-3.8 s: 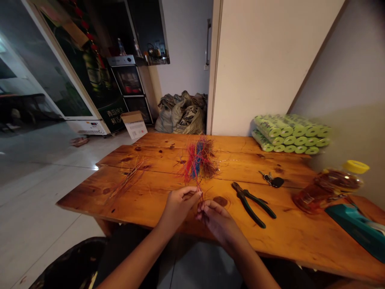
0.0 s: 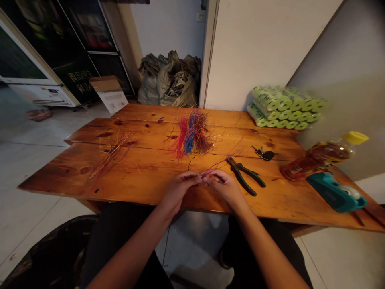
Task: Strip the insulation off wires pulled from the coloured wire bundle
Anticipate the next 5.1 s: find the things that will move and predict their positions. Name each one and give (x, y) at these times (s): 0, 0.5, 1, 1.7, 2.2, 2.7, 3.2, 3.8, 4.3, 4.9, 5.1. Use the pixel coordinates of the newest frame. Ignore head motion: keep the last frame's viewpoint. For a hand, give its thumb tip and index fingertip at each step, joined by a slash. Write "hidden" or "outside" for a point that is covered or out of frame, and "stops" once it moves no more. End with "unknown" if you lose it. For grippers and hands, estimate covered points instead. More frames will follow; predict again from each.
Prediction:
left hand: (202, 179)/(203, 179) (201, 180)/(200, 178) (201, 179)/(200, 178) (202, 178)/(202, 180) (202, 180)/(202, 180) (203, 180)/(202, 176) (201, 178)/(204, 173) (199, 180)/(199, 183) (200, 181)/(203, 182) (200, 186)/(203, 185) (202, 187)/(203, 183)
right hand: (205, 180)/(205, 176) (208, 177)/(205, 177) (204, 177)/(203, 176) (210, 172)/(209, 175) (206, 177)/(206, 172) (208, 174)/(210, 172) (210, 174)/(213, 171) (207, 178)/(209, 175) stops

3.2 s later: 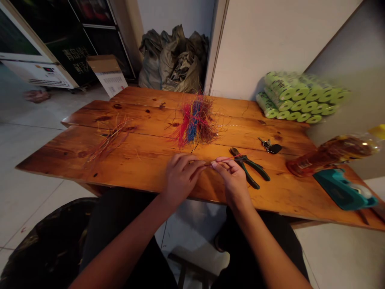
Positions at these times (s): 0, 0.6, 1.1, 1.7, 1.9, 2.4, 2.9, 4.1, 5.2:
left hand: (203, 168)/(207, 162) (201, 169)/(202, 172) (202, 170)/(206, 172) (202, 176)/(205, 175) (204, 177)/(205, 173) (206, 173)/(205, 169) (205, 169)/(206, 173) (204, 170)/(207, 172) (202, 171)/(201, 171)

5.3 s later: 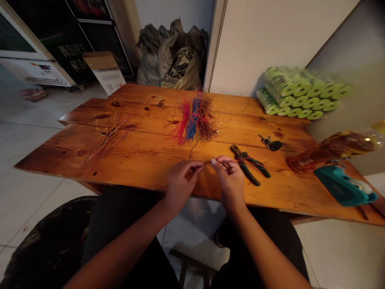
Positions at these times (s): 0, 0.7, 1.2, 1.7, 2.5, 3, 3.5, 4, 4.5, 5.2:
thin red wire strands: (212, 161) (212, 162) (205, 155) (205, 159) (209, 162) (207, 163) (208, 163) (205, 162) (206, 165) (205, 159)
left hand: (202, 169)/(203, 166) (203, 167)/(205, 171) (196, 159)/(199, 160) (199, 161)/(201, 161) (200, 162)/(201, 166) (200, 164)/(202, 167) (201, 165)/(202, 170) (196, 167)/(197, 168) stops
right hand: (214, 162)/(217, 160) (213, 162)/(217, 161) (209, 163)/(211, 156) (206, 165)/(205, 162) (210, 161)/(210, 159) (206, 166)/(204, 163) (206, 167)/(204, 165) (212, 162)/(204, 163) (203, 168)/(202, 165) (205, 164)/(208, 164)

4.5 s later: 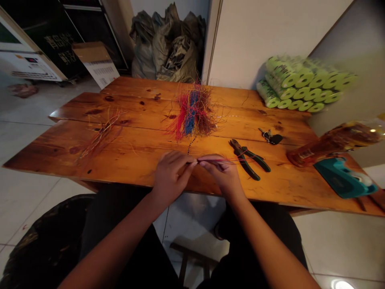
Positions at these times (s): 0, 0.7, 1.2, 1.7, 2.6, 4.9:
thin red wire strands: (205, 161) (203, 154) (205, 157) (207, 156) (206, 161) (106, 129)
left hand: (195, 163)/(197, 165) (194, 161)/(194, 164) (197, 164)/(198, 166) (198, 164)/(200, 167) (205, 171)/(208, 172) (109, 140)/(111, 142)
right hand: (202, 163)/(201, 160) (204, 160)/(207, 160) (204, 160)/(204, 161) (204, 160)/(205, 162) (219, 150)/(216, 152) (245, 155)/(257, 146)

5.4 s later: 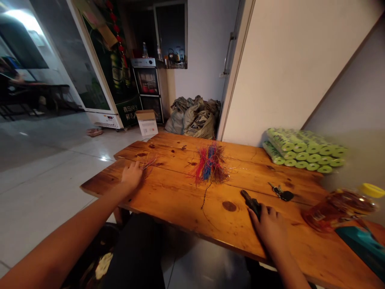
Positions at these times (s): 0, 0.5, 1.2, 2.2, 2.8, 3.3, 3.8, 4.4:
green-handled cutting pliers: (252, 204) (248, 210) (184, 195) stops
thin red wire strands: (146, 165) (155, 170) (168, 176) (171, 177) stops
right hand: (251, 210)/(262, 206) (250, 206)/(240, 207) (184, 186)/(182, 195) (184, 189)/(183, 195) (184, 189)/(183, 196) (184, 186)/(181, 193) (186, 186)/(182, 193) (184, 186)/(181, 196)

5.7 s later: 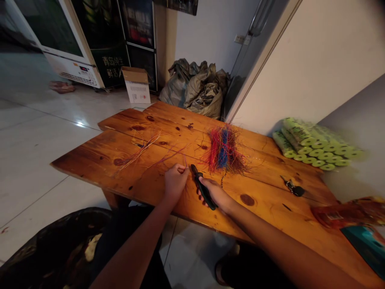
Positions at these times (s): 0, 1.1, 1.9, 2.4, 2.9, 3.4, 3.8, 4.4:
green-handled cutting pliers: (203, 187) (262, 196) (265, 201) (265, 202) (264, 201) (279, 203) (291, 211) (326, 236)
thin red wire strands: (182, 163) (183, 166) (174, 155) (172, 152) (151, 106) (154, 115) (188, 131) (226, 173)
left hand: (186, 168)/(185, 170) (186, 171)/(183, 168) (168, 154)/(170, 156) (165, 157)/(164, 159) (155, 99)/(152, 101) (157, 102)/(153, 107) (196, 131)/(199, 129) (238, 180)/(230, 180)
right hand: (201, 177)/(200, 187) (261, 201)/(265, 194) (265, 207)/(269, 199) (265, 207)/(270, 199) (264, 206)/(269, 198) (274, 206)/(279, 201) unknown

